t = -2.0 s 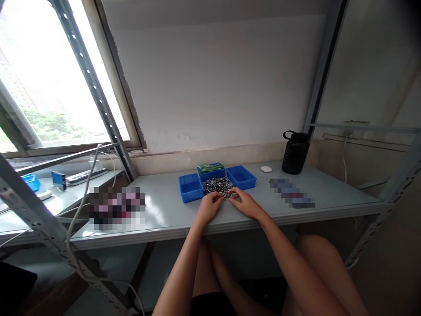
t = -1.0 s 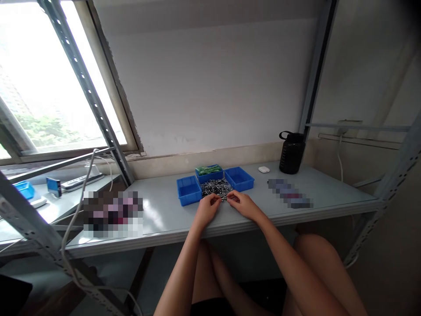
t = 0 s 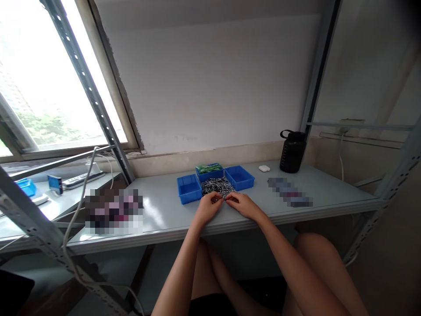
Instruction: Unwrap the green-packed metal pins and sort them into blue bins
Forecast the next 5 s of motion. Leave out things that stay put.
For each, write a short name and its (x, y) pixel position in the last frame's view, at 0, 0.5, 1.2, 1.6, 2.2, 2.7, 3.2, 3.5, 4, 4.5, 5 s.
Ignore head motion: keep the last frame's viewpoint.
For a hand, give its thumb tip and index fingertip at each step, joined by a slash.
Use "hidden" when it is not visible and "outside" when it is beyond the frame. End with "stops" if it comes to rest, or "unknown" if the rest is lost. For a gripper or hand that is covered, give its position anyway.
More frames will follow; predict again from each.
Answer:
small metal pin: (224, 198) (225, 199) (226, 200) (225, 198) (225, 200) (228, 198) (226, 199) (225, 198) (236, 178) hidden hidden
right hand: (228, 202)/(225, 202) (229, 200)/(226, 202) (228, 201)/(226, 203) (228, 201)/(226, 204) (229, 200)/(228, 205) (231, 196)/(231, 200) (229, 201)/(227, 201) (229, 202)/(227, 202) (236, 181)/(234, 180) (225, 198)/(223, 197) (228, 197)/(225, 198)

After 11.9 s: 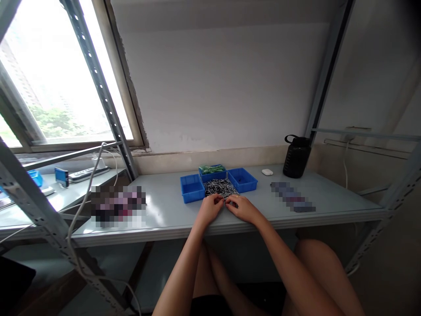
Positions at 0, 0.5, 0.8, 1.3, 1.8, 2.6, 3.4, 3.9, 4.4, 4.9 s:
right hand: (228, 205)/(225, 206) (227, 206)/(224, 207) (228, 202)/(225, 203) (229, 200)/(223, 199) (231, 197)/(227, 196) (236, 190)/(233, 186) (230, 200)/(227, 198) (231, 200)/(226, 199) (231, 200)/(226, 201) (230, 202)/(226, 203)

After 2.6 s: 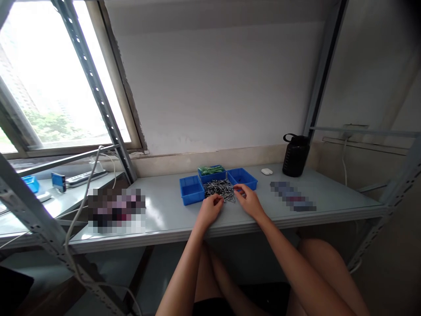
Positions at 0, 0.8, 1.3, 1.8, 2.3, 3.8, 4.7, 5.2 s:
right hand: (236, 192)/(233, 188) (231, 203)/(227, 200) (231, 203)/(226, 201) (232, 202)/(226, 203) (230, 204)/(227, 205) (230, 204)/(227, 203) (230, 204)/(227, 208) (230, 203)/(226, 204)

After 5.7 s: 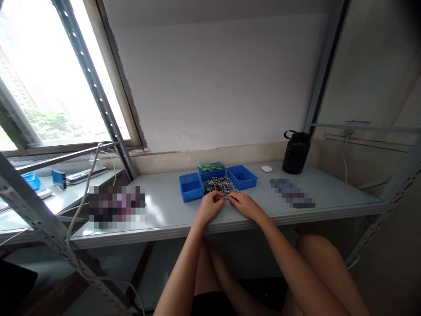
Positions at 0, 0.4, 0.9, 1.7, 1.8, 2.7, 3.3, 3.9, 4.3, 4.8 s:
right hand: (229, 199)/(227, 203) (228, 200)/(226, 204) (229, 199)/(226, 204) (228, 201)/(226, 205) (228, 201)/(226, 205) (230, 198)/(225, 194) (229, 200)/(226, 203) (228, 201)/(225, 202) (229, 199)/(225, 198) (231, 196)/(229, 201)

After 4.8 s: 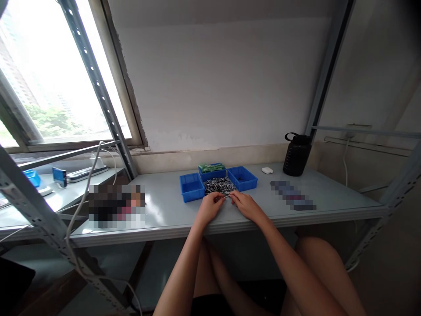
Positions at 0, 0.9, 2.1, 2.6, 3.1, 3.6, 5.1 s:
left hand: (225, 198)/(227, 198) (223, 199)/(226, 198) (223, 199)/(226, 199) (223, 198)/(226, 199) (208, 182)/(208, 181) (225, 200)/(226, 199) (217, 199)/(224, 197)

